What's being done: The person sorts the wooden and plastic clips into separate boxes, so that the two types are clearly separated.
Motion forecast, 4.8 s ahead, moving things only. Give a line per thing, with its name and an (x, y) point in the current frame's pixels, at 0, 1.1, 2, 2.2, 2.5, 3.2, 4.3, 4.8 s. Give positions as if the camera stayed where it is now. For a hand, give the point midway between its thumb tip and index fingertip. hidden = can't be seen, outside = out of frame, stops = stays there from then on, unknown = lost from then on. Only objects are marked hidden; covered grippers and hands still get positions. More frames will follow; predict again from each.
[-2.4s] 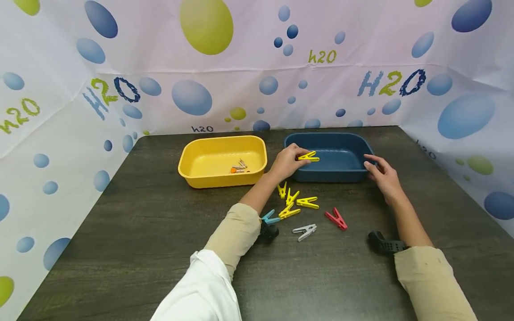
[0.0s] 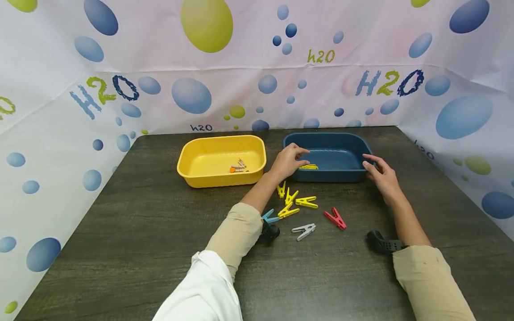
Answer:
light blue plastic clip: (268, 218) (268, 218) (267, 217) (267, 216) (266, 215) (272, 194) (313, 157) (325, 157)
left hand: (310, 158) (293, 179) (271, 217) (269, 217) (269, 216) (274, 194) (316, 157) (328, 157)

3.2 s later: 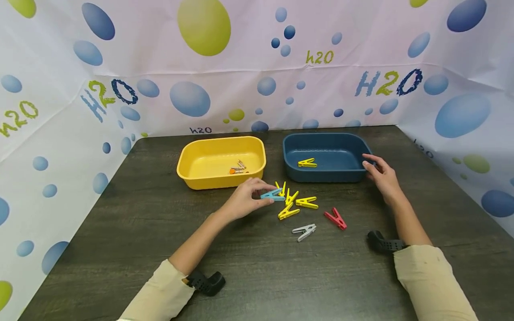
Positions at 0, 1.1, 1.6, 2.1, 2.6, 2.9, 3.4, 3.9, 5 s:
light blue plastic clip: (272, 195) (313, 158) (325, 157) (324, 160) (326, 159) (326, 159) (327, 161) (327, 162) (322, 169)
left hand: (274, 196) (316, 158) (327, 158) (327, 160) (327, 160) (327, 161) (327, 162) (328, 162) (329, 157)

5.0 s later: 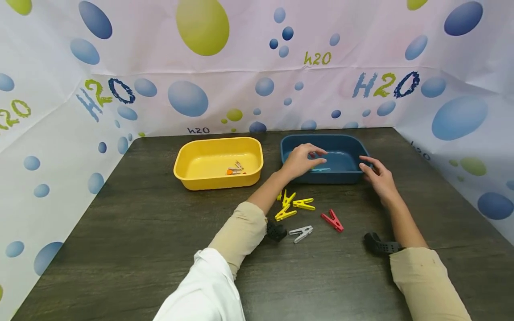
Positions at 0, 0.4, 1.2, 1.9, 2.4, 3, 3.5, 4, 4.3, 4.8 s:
yellow plastic clip: (284, 214) (284, 214) (286, 212) (286, 212) (286, 211) (290, 200) (297, 192) (307, 180) (314, 170) (315, 156)
left hand: (327, 158) (311, 170) (283, 209) (284, 215) (285, 213) (290, 203) (298, 193) (308, 181) (315, 171) (317, 157)

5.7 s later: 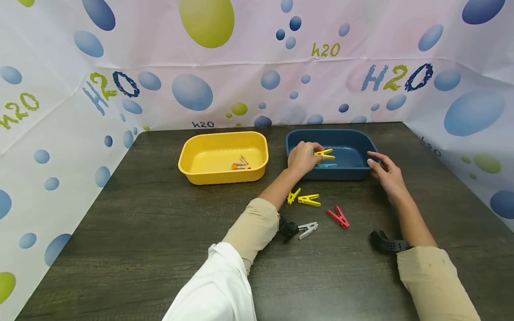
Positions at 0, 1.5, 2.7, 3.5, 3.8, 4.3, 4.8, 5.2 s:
left hand: (325, 154) (324, 149) (310, 227) stops

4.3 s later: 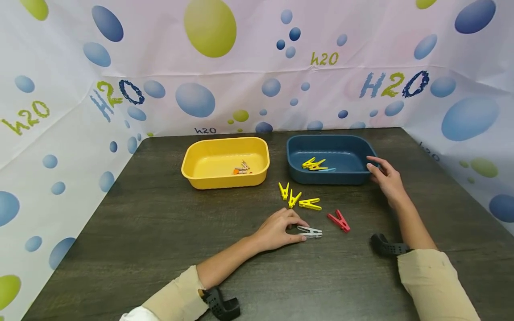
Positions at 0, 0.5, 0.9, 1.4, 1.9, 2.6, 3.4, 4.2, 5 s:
grey-white plastic clip: (310, 233) (311, 231) (311, 230) (309, 214) (311, 200) (311, 170) (314, 158) stops
left hand: (307, 234) (309, 233) (309, 231) (305, 215) (307, 202) (308, 171) (314, 159) stops

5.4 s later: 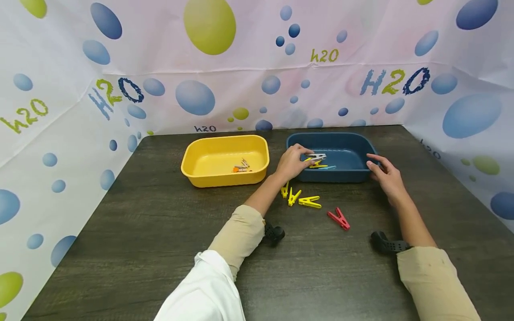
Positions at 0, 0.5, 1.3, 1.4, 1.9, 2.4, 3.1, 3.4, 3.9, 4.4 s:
left hand: (314, 157) (314, 158) (315, 157) (315, 158) (305, 167) (287, 190) (282, 191) stops

